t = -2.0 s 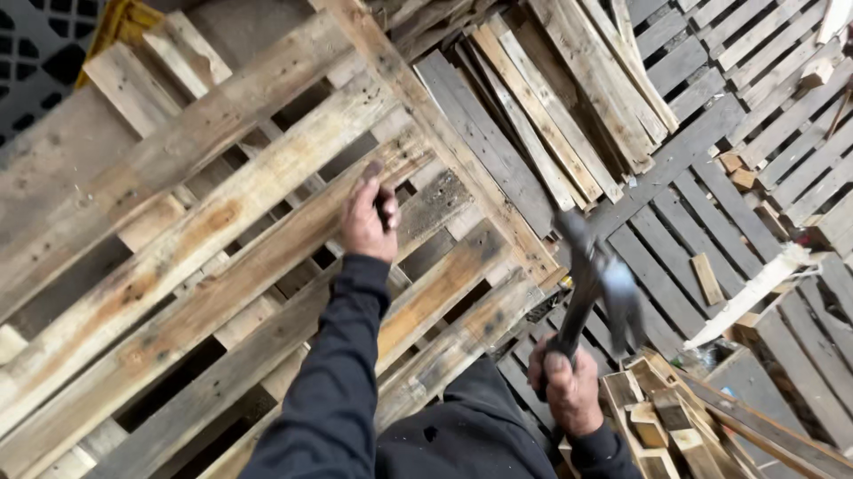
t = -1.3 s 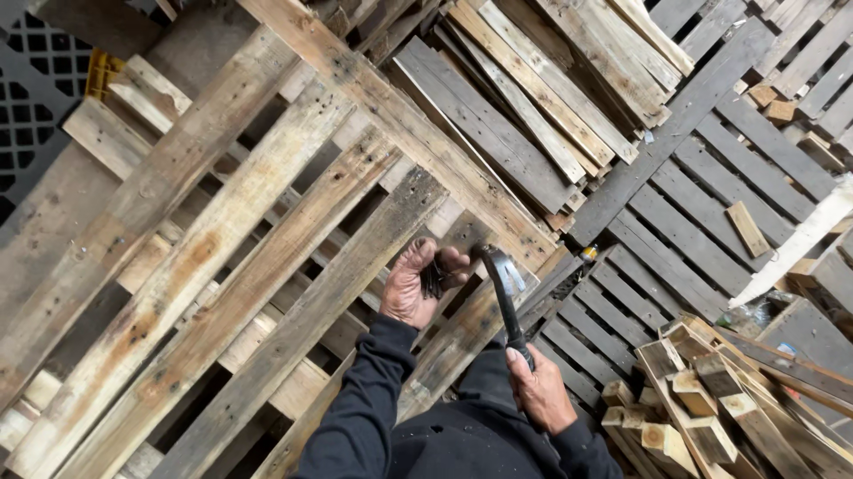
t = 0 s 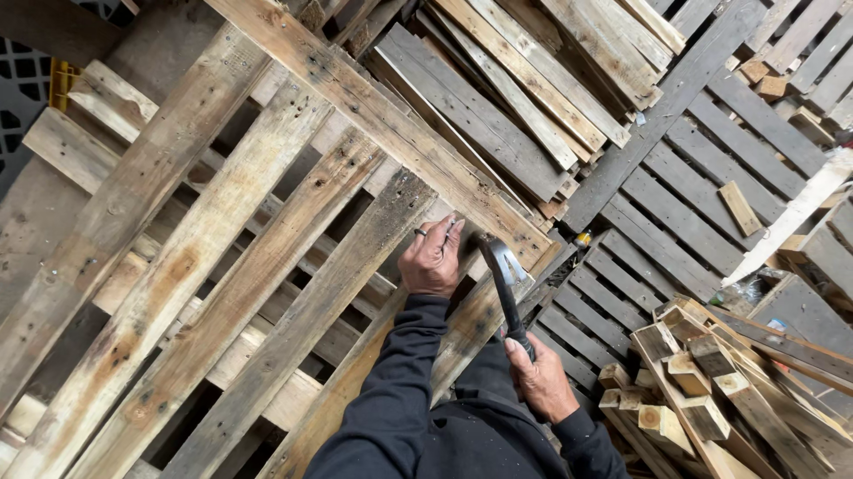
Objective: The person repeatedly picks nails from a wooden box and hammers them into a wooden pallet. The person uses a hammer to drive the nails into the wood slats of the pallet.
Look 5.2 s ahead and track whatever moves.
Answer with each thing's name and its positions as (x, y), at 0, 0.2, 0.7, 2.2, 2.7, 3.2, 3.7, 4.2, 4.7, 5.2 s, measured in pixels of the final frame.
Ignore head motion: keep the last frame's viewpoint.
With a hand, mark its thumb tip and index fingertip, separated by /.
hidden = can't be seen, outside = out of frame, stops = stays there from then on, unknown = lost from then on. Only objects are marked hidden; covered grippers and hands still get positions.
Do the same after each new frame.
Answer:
claw hammer with black handle: (508, 301) (532, 303) (570, 282) (525, 296) (541, 327) (518, 319) (523, 312) (518, 300) (562, 286) (531, 282)
handful of dark nails: (444, 242) (439, 244) (427, 249) hidden hidden hidden hidden hidden (430, 261) (425, 255)
left hand: (462, 221)/(452, 211) (465, 223)/(458, 211) (446, 221)/(437, 205) (417, 239)/(420, 254) (476, 279)/(427, 222) (466, 280)/(420, 234) (459, 292)/(408, 248) (480, 269)/(424, 223) (438, 249)/(429, 237) (433, 244)/(426, 230)
right hand: (511, 345)/(507, 353) (526, 349)/(520, 354) (557, 339)/(549, 346) (533, 331)/(532, 357) (540, 347)/(507, 371) (525, 343)/(494, 373) (528, 350)/(520, 376) (523, 340)/(519, 347) (549, 332)/(545, 342) (543, 312)/(541, 327)

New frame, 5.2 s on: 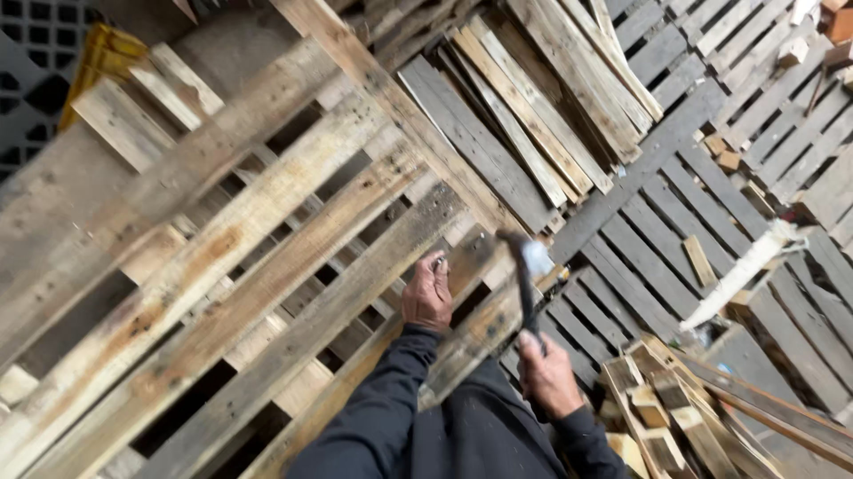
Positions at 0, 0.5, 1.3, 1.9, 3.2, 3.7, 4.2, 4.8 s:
claw hammer with black handle: (526, 301) (537, 281) (514, 313) (545, 332) (567, 292) (573, 278) (561, 326) (554, 375)
handful of dark nails: (437, 266) (425, 267) (429, 281) (461, 262) (432, 252) (433, 250) (427, 248) (495, 294)
left hand: (446, 256)/(439, 243) (435, 251)/(428, 252) (427, 250)/(425, 250) (485, 253)/(482, 240) (439, 235)/(436, 231) (443, 231)/(437, 227) (441, 229)/(438, 234) (517, 286)/(516, 274)
right hand: (536, 329)/(532, 342) (551, 326)/(545, 342) (512, 336)/(512, 346) (535, 373)/(527, 382) (573, 326)/(565, 338) (573, 338)/(556, 340) (548, 372)/(535, 380) (540, 409)/(533, 407)

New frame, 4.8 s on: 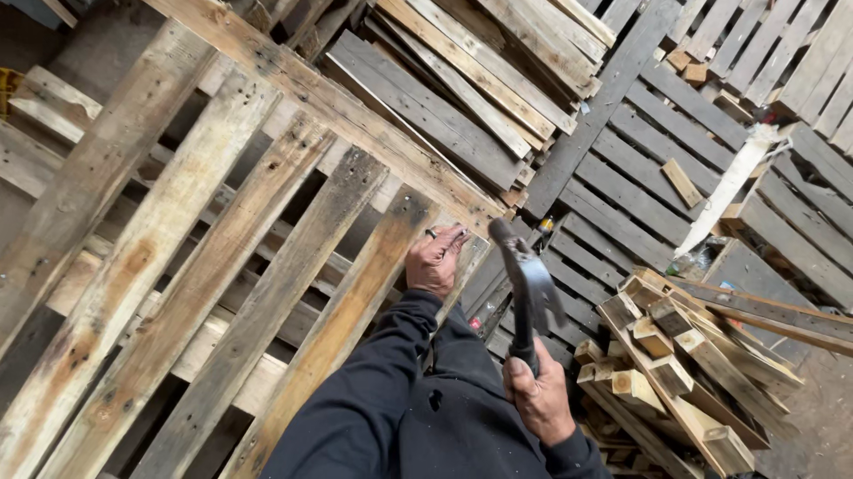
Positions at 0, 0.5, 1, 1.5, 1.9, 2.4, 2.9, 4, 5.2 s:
claw hammer with black handle: (522, 317) (632, 405) (511, 304) (501, 295) (536, 302) (505, 291) (507, 266) (725, 277) (522, 242)
handful of dark nails: (446, 247) (398, 221) (400, 226) (400, 230) (398, 247) (431, 278) (410, 284) hidden hidden
left hand: (467, 234)/(464, 223) (421, 203)/(409, 200) (409, 209)/(407, 201) (413, 198)/(415, 198) (388, 212)/(398, 208) (415, 254)/(426, 255) (397, 259)/(406, 260) (399, 241)/(379, 228) (380, 251)/(379, 251)
right hand: (512, 353)/(508, 354) (543, 362)/(535, 368) (526, 335)/(521, 346) (500, 316)/(503, 340) (528, 339)/(517, 345) (511, 328)/(511, 340) (519, 295)/(526, 306) (626, 310)/(594, 301) (546, 276)/(553, 301)

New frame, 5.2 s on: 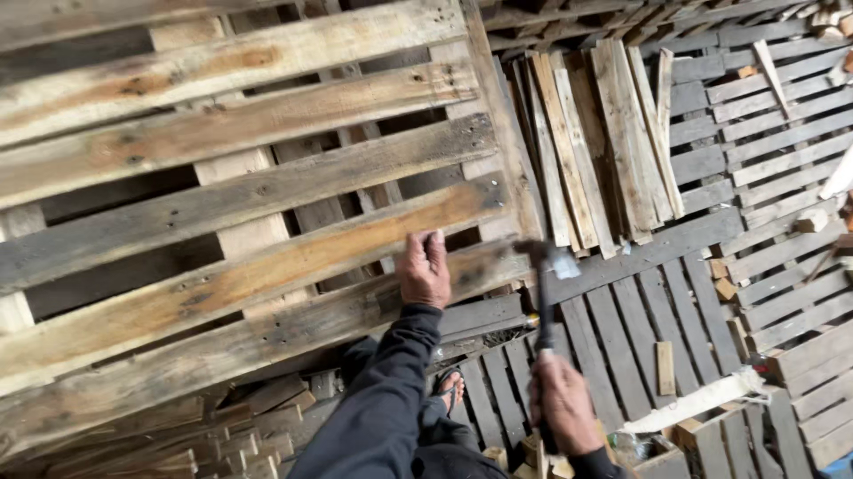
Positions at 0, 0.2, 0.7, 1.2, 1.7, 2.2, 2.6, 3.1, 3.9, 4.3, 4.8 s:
claw hammer with black handle: (544, 317) (672, 380) (524, 242) (349, 131) (194, 127) (218, 176) (201, 158) (159, 162) (132, 117) (93, 124) (128, 129)
handful of dark nails: hidden hidden (409, 242) (188, 260) outside (18, 194) outside outside hidden hidden (17, 181)
left hand: (438, 231)/(434, 232) (449, 236)/(446, 236) (396, 208)/(413, 217) (154, 243)/(166, 233) outside outside/(9, 158) outside outside outside outside (11, 162)/(16, 166)
right hand: (546, 359)/(535, 385) (571, 363)/(552, 372) (492, 283)/(476, 295) (351, 171)/(361, 190) (206, 161)/(232, 183) (219, 201)/(245, 226) (194, 192)/(224, 213) (153, 194)/(197, 211) (135, 151)/(185, 177) (95, 152)/(152, 176) (130, 162)/(175, 180)

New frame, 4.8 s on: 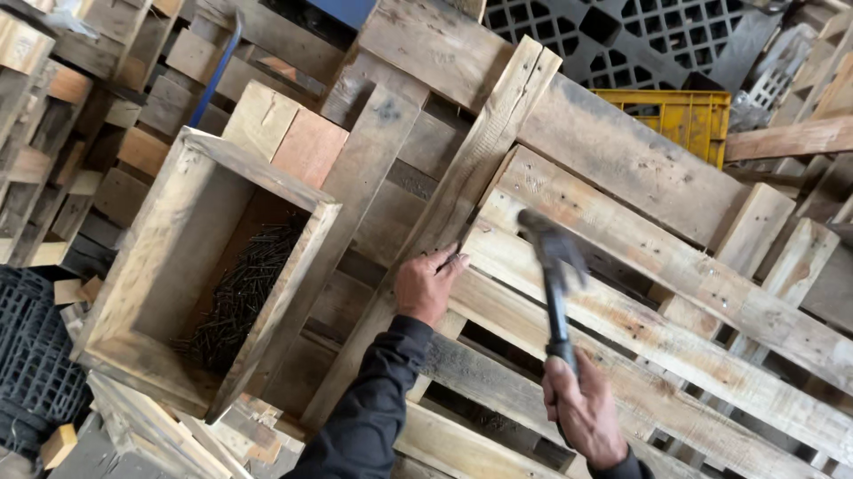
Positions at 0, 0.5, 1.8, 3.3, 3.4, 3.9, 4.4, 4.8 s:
claw hammer with black handle: (557, 317) (547, 352) (550, 352) (552, 298) (620, 262) (574, 293) (586, 322) (800, 431)
handful of dark nails: (446, 262) (443, 250) (445, 255) hidden hidden (443, 238) hidden hidden
left hand: (461, 256)/(450, 245) (469, 253)/(461, 240) (466, 242)/(461, 235) (447, 216)/(453, 218) (445, 215)/(446, 206) (459, 221)/(461, 216) (486, 231)/(491, 221) (444, 215)/(438, 187)
right hand: (553, 361)/(547, 367) (544, 388)/(537, 404) (538, 380)/(535, 388) (556, 321)/(550, 340) (610, 331)/(587, 339) (565, 342)/(555, 352) (563, 370)/(551, 367) (672, 403)/(657, 378)

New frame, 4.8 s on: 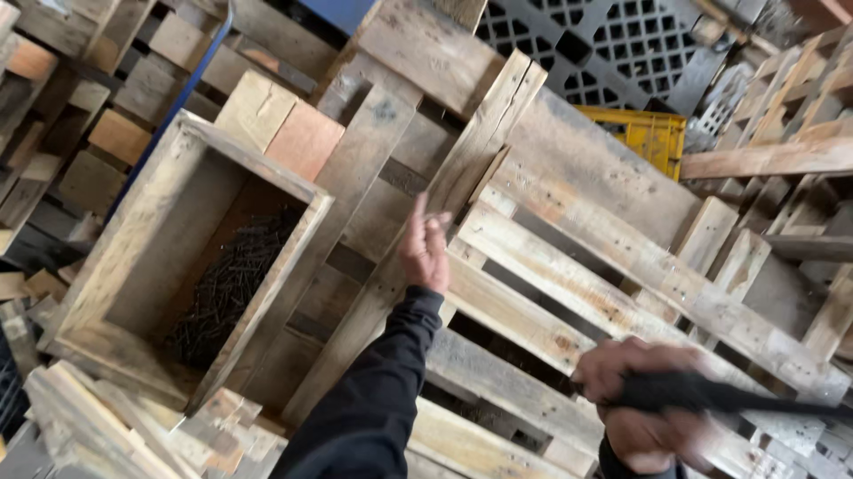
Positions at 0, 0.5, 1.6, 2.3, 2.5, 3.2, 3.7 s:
claw hammer with black handle: (740, 402) (757, 408) (528, 320) (520, 360) (507, 362) (552, 348) (547, 352)
left hand: (433, 217)/(428, 190) (411, 211)/(407, 208) (404, 228)/(421, 220) (438, 247)/(440, 248) (446, 249)/(445, 244) (415, 232)/(416, 226) (427, 231)/(418, 239)
right hand: (639, 383)/(625, 363) (651, 395)/(618, 342) (525, 345)/(512, 364) (516, 394)/(506, 409) (506, 388)/(500, 405) (531, 399)/(514, 391) (526, 395)/(509, 398)

